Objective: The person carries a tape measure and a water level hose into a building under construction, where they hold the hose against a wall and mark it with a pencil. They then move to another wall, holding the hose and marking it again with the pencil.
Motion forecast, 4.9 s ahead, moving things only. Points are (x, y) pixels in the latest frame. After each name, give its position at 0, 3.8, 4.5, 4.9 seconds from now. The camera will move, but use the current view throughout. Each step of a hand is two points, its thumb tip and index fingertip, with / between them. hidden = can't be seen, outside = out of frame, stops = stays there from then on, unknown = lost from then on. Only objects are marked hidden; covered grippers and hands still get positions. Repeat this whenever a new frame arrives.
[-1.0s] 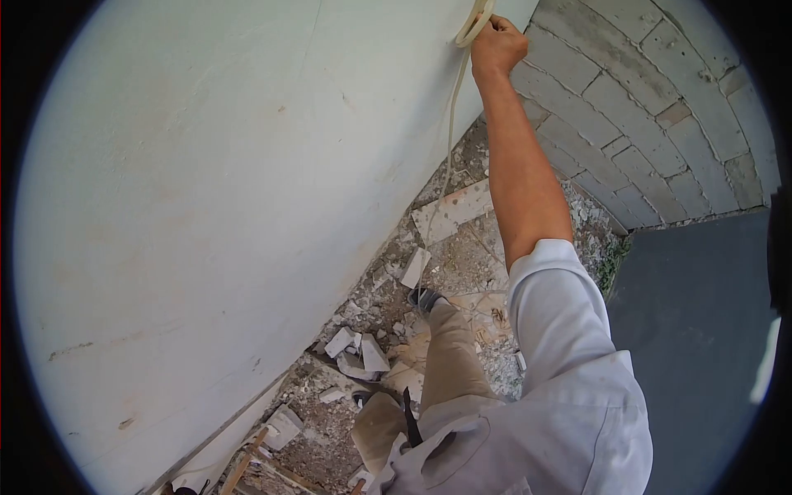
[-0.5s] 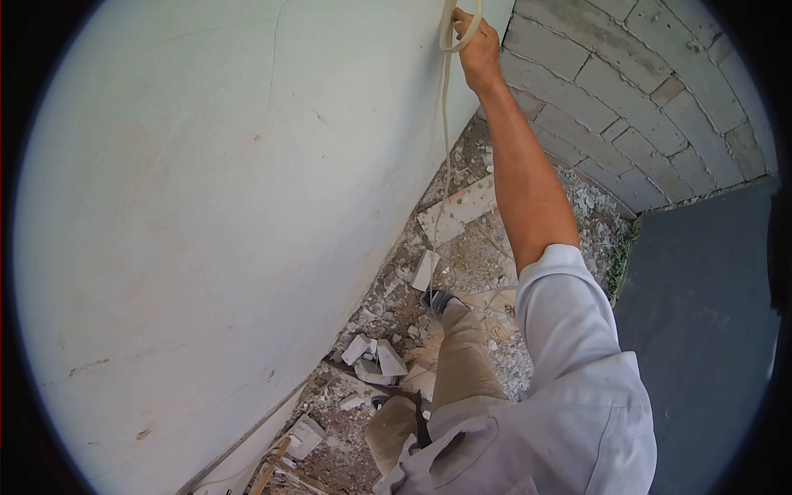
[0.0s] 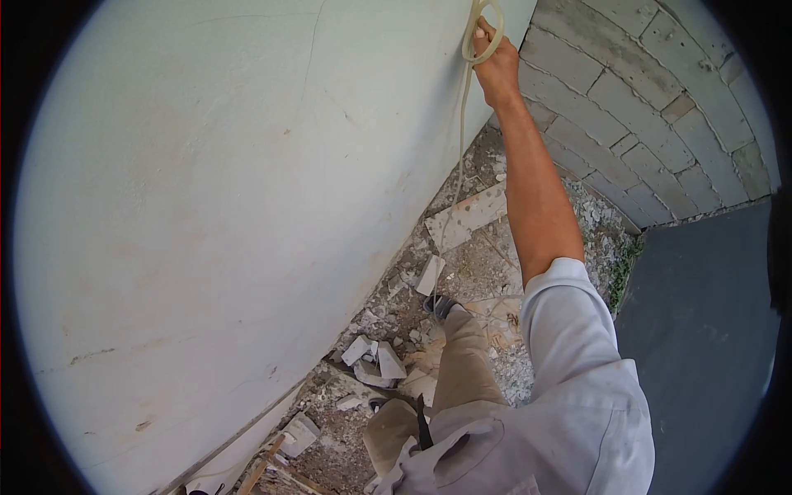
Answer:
translucent water level hose: (470, 62) (326, 230) (469, 61) (469, 62)

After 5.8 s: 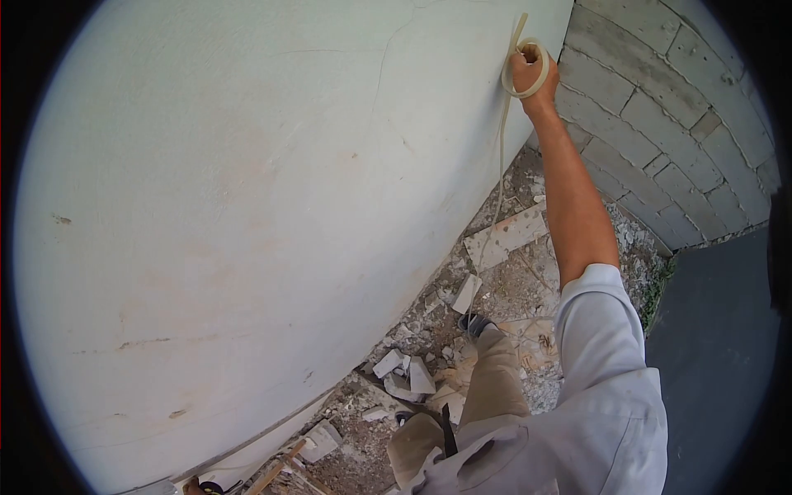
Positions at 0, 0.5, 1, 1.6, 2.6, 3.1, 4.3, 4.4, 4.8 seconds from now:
translucent water level hose: (509, 93) (507, 256) (358, 485) (310, 485) (308, 483) (313, 485) (320, 483) stops
black and yellow tape measure: (212, 488) hidden hidden (326, 471) (326, 469) (329, 469) (334, 467) stops
short dark pencil: hidden hidden hidden (542, 76) (528, 57) (527, 58) (531, 60) (528, 57) (545, 154)
left hand: (197, 477)/(190, 472) outside (388, 464)/(321, 434) (272, 435)/(276, 406) (274, 432)/(278, 408) (279, 434)/(280, 408) (286, 432)/(285, 404) (286, 431)/(285, 403) (304, 429)/(290, 384)
right hand: (516, 52)/(522, 50) (509, 177)/(508, 161) (359, 415)/(339, 405) (542, 81)/(537, 72) (522, 55)/(518, 55) (522, 56)/(517, 55) (526, 58)/(522, 56) (525, 57)/(521, 55) (540, 161)/(536, 153)

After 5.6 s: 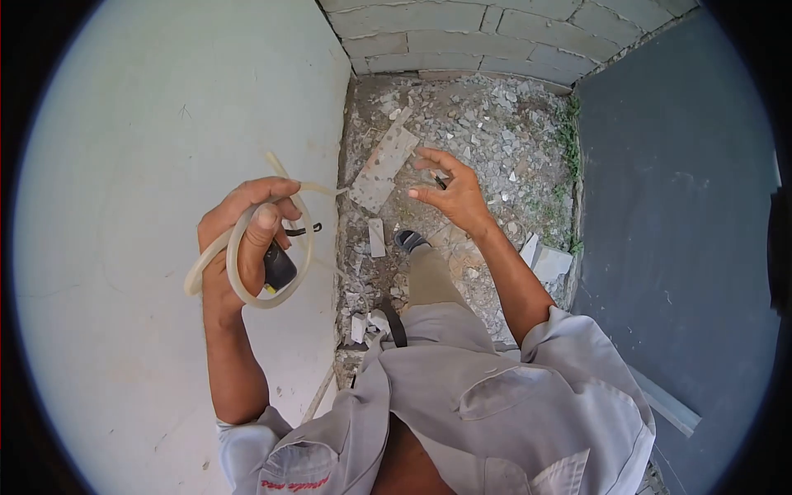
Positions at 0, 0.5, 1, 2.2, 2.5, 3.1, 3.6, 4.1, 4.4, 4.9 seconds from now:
translucent water level hose: (241, 291) (321, 24) (293, 29) outside hidden outside outside outside outside outside
black and yellow tape measure: (277, 266) (263, 91) (272, 70) hidden hidden outside outside outside outside outside
short dark pencil: (441, 183) (578, 193) (696, 198) outside outside outside outside outside hidden outside
left hand: (274, 203)/(287, 189) outside/(292, 9) (282, 4)/(283, 18) unknown
right hand: (414, 195)/(423, 156) (568, 185)/(564, 183) (690, 181)/(687, 177) outside outside unknown

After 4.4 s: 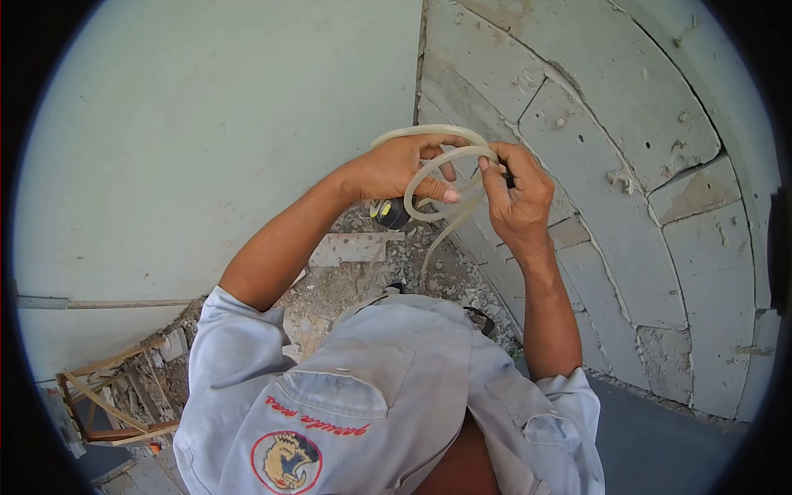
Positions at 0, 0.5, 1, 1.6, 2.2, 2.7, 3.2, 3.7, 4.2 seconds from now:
translucent water level hose: (452, 155) (460, 136) (530, 201) (221, 154) (683, 388) (709, 389) (648, 330) (666, 343) (673, 357)
black and yellow tape measure: (391, 212) (381, 168) (265, 137) (176, 128) (165, 124) (166, 122) (153, 122) stops
short dark pencil: (509, 179) (499, 174) hidden hidden (707, 432) (703, 423) hidden hidden hidden
left hand: (462, 189)/(465, 154) (418, 96)/(424, 103) (303, 85)/(303, 89) (189, 87)/(192, 87) (182, 85)/(184, 83) (186, 82)/(188, 81) (173, 83)/(175, 81) stops
right hand: (485, 162)/(487, 152) (479, 161)/(481, 151) (575, 211)/(578, 203) (707, 392)/(710, 392) (710, 422)/(709, 425) (705, 413)/(705, 415) stops

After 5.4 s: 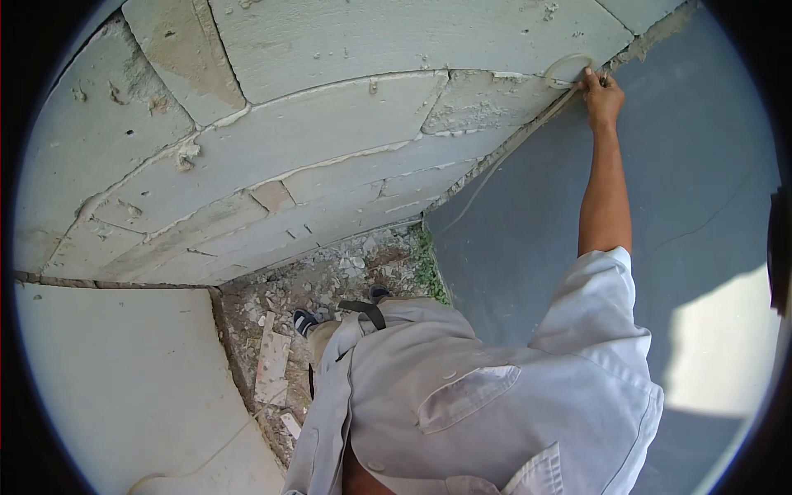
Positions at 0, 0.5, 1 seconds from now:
translucent water level hose: hidden (564, 96) (560, 120)

